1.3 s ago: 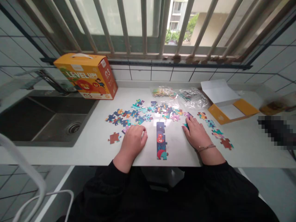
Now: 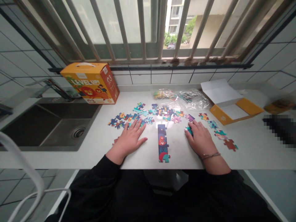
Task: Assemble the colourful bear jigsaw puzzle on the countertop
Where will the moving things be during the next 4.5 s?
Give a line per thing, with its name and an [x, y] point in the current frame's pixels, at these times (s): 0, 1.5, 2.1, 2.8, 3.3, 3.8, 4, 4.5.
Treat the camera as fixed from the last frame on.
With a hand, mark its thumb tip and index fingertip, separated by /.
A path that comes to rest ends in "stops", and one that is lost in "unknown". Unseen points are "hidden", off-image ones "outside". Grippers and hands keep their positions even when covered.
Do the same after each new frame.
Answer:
blue leaf-patterned puzzle piece: [149, 120] [149, 120] [151, 120] [156, 120] [167, 133] [176, 134] [179, 138] [181, 147]
left hand: [145, 138]/[146, 125] [62, 128]/[77, 110] [152, 124]/[149, 117] [156, 125]/[153, 119] [166, 133]/[162, 129] [165, 141]/[166, 134] [163, 142]/[165, 135] [160, 134]/[163, 131]
right hand: [187, 131]/[188, 124] [240, 133]/[237, 122] [240, 130]/[229, 121] [226, 124]/[221, 123] [170, 142]/[172, 129] [175, 139]/[176, 130] [179, 143]/[181, 136] [176, 153]/[185, 149]

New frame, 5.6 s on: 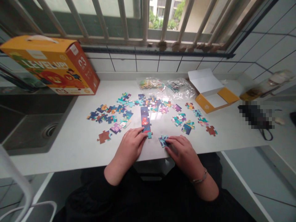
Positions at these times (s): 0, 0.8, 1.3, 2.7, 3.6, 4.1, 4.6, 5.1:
blue leaf-patterned puzzle piece: [164, 141] [155, 141] [155, 141] [155, 144] stops
left hand: [145, 139]/[148, 136] [144, 140]/[149, 138] [145, 140]/[149, 138] [145, 141]/[150, 137] [104, 143]/[101, 135] [103, 143]/[100, 140] [102, 144]/[97, 139] [103, 143]/[96, 139]
right hand: [167, 147]/[164, 142] [159, 146]/[158, 143] [159, 145]/[158, 139] [160, 148]/[159, 145] stops

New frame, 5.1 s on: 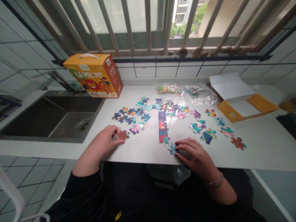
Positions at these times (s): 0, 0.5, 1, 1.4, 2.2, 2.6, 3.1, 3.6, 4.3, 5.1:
blue leaf-patterned puzzle piece: [172, 148] [172, 148] [174, 147] [177, 144] [181, 140] [182, 140] [183, 142] stops
teal puzzle piece: [220, 121] [220, 121] [220, 121] [220, 121] [220, 121] [220, 121] [222, 118] [202, 123] [221, 121] [166, 147]
left hand: [123, 141]/[118, 136] [123, 139]/[119, 135] [131, 133]/[131, 130] [171, 157]/[174, 146] [170, 153]/[172, 148] [170, 153]/[172, 149] [166, 149]/[168, 146] [157, 149]/[160, 147] [160, 150]/[162, 149] [159, 149]/[163, 145]
right hand: [177, 153]/[176, 151] [177, 153]/[177, 151] [177, 153]/[177, 150] [179, 150]/[178, 149] [187, 145]/[183, 142] [185, 144]/[183, 140] [219, 121]/[223, 118] [203, 124]/[202, 121] [217, 122]/[219, 122] [164, 140]/[161, 137]

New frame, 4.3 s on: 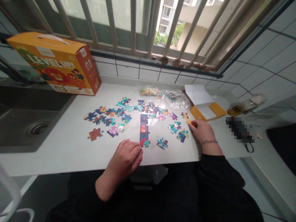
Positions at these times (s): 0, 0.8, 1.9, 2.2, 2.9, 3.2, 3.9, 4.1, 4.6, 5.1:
blue leaf-patterned puzzle piece: [162, 144] [162, 144] [162, 144] [161, 145] [154, 152] stops
teal puzzle piece: [192, 123] [146, 149] [145, 153] [147, 153] stops
left hand: [140, 152]/[142, 152] [139, 152]/[144, 148] [141, 152]/[144, 150] [143, 155]/[146, 151] [144, 156]/[147, 152] [144, 156]/[147, 152] [146, 160]/[151, 154] stops
right hand: [189, 124]/[191, 124] [145, 142]/[141, 139] [149, 157]/[144, 152] [160, 149]/[160, 141] [157, 156]/[155, 156] [157, 156]/[157, 158] [155, 158]/[152, 157] [166, 148]/[163, 146] [157, 154]/[157, 155] [155, 153]/[155, 149]

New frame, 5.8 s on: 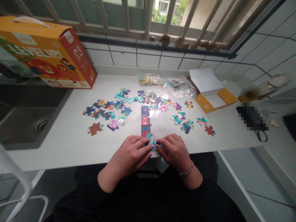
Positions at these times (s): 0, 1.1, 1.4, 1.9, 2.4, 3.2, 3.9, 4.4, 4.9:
green and magenta puzzle piece: hidden [153, 106] [153, 106] [153, 106] [153, 106] [154, 106] [170, 134] [171, 140] [173, 140]
right hand: [157, 146]/[157, 141] [159, 145]/[159, 145] [159, 145]/[159, 145] [159, 144]/[159, 145] [159, 143]/[159, 144] [153, 109]/[151, 103] [167, 139]/[169, 132] [169, 144]/[171, 137] [168, 144]/[175, 140]

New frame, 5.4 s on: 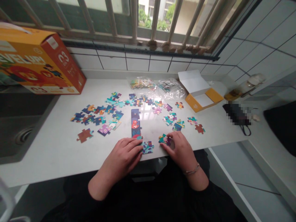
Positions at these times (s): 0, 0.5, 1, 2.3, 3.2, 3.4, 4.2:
green and magenta puzzle piece: [165, 140] [172, 124] [171, 125] [170, 136] [170, 136] hidden hidden
brown puzzle piece with teal edge: [200, 129] [200, 129] [200, 129] [203, 130] [150, 132] [145, 137] [145, 137]
right hand: [163, 143]/[167, 138] [168, 124]/[172, 121] [168, 124]/[169, 123] [199, 131]/[207, 126] [146, 132]/[145, 131] [141, 136]/[140, 135] [147, 128]/[147, 130]

